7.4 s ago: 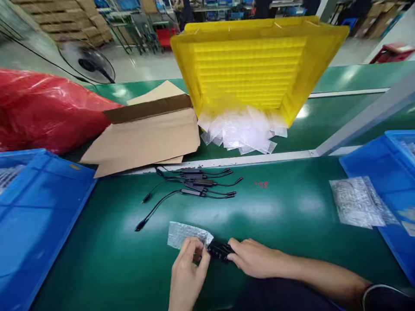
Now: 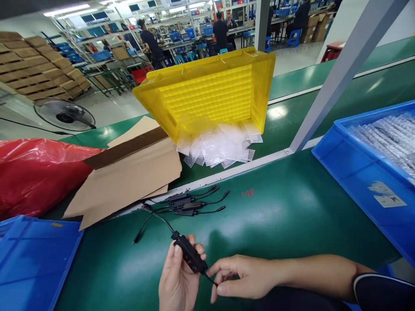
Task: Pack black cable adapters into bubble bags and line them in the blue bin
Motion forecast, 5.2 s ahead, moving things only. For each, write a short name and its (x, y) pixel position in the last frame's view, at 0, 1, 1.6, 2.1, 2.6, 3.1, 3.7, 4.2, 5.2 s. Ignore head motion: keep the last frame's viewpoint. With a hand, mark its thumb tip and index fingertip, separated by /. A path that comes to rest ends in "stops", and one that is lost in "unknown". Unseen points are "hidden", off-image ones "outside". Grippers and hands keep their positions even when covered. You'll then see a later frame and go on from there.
black cable adapter: (191, 254) (212, 259) (213, 263) (235, 275) (201, 265) (223, 242) (245, 225) (244, 226) (247, 222)
bubble bag: hidden hidden hidden hidden hidden hidden hidden (229, 163) (184, 196)
left hand: (181, 245)/(187, 242) (211, 261)/(208, 252) (213, 262)/(214, 250) (243, 270)/(245, 271) (194, 257)/(198, 249) (223, 236)/(222, 237) (228, 156)/(233, 150) (233, 171)/(233, 161) (171, 200)/(164, 197)
right hand: (217, 294)/(203, 283) (216, 248)/(205, 247) (210, 256)/(200, 252) (212, 235)/(210, 233) (217, 262)/(222, 259) (232, 249)/(231, 252) (248, 228)/(253, 235) (249, 229)/(253, 236) (249, 224)/(254, 233)

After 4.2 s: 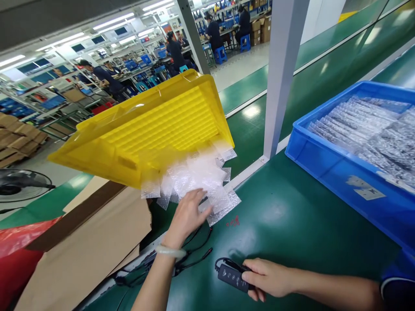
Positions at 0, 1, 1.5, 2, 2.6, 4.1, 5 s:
black cable adapter: (234, 276) (236, 272) (229, 307) outside outside outside outside
bubble bag: (202, 197) (151, 267) outside outside outside outside outside
left hand: (209, 205)/(207, 193) (127, 289)/(123, 280) outside outside outside outside outside
right hand: (241, 278)/(248, 284) (238, 274)/(249, 279) (238, 308)/outside outside outside outside outside

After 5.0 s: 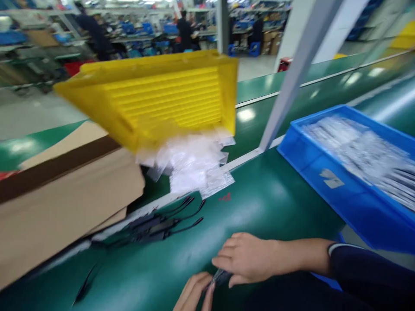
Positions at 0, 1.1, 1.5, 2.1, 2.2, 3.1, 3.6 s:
black cable adapter: (220, 277) (403, 146) outside (365, 166) (351, 169) hidden hidden
bubble bag: (219, 277) (403, 144) outside (364, 165) (349, 169) hidden hidden
right hand: (228, 283)/(221, 267) (403, 153)/(413, 158) outside (382, 181)/(366, 169) (371, 185)/(354, 175) (354, 180)/(343, 178) (362, 182)/(357, 184)

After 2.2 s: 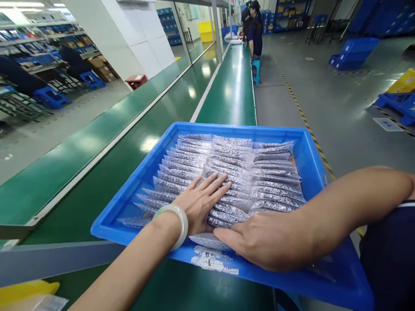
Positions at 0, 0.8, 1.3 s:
left hand: (209, 222)/(230, 183) (198, 247)/(212, 226) (208, 249)/(216, 227)
right hand: (243, 251)/(224, 241) (230, 245)/(222, 243) (233, 258)/(233, 258)

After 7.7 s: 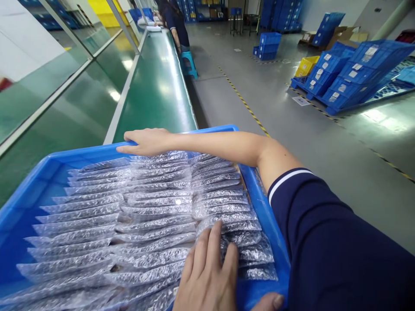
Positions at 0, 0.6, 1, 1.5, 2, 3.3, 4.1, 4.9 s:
right hand: (120, 151)/(132, 148) (110, 151)/(132, 147) (107, 146)/(133, 146) (112, 132)/(133, 142) (119, 130)/(131, 140) (132, 144)/(136, 147) stops

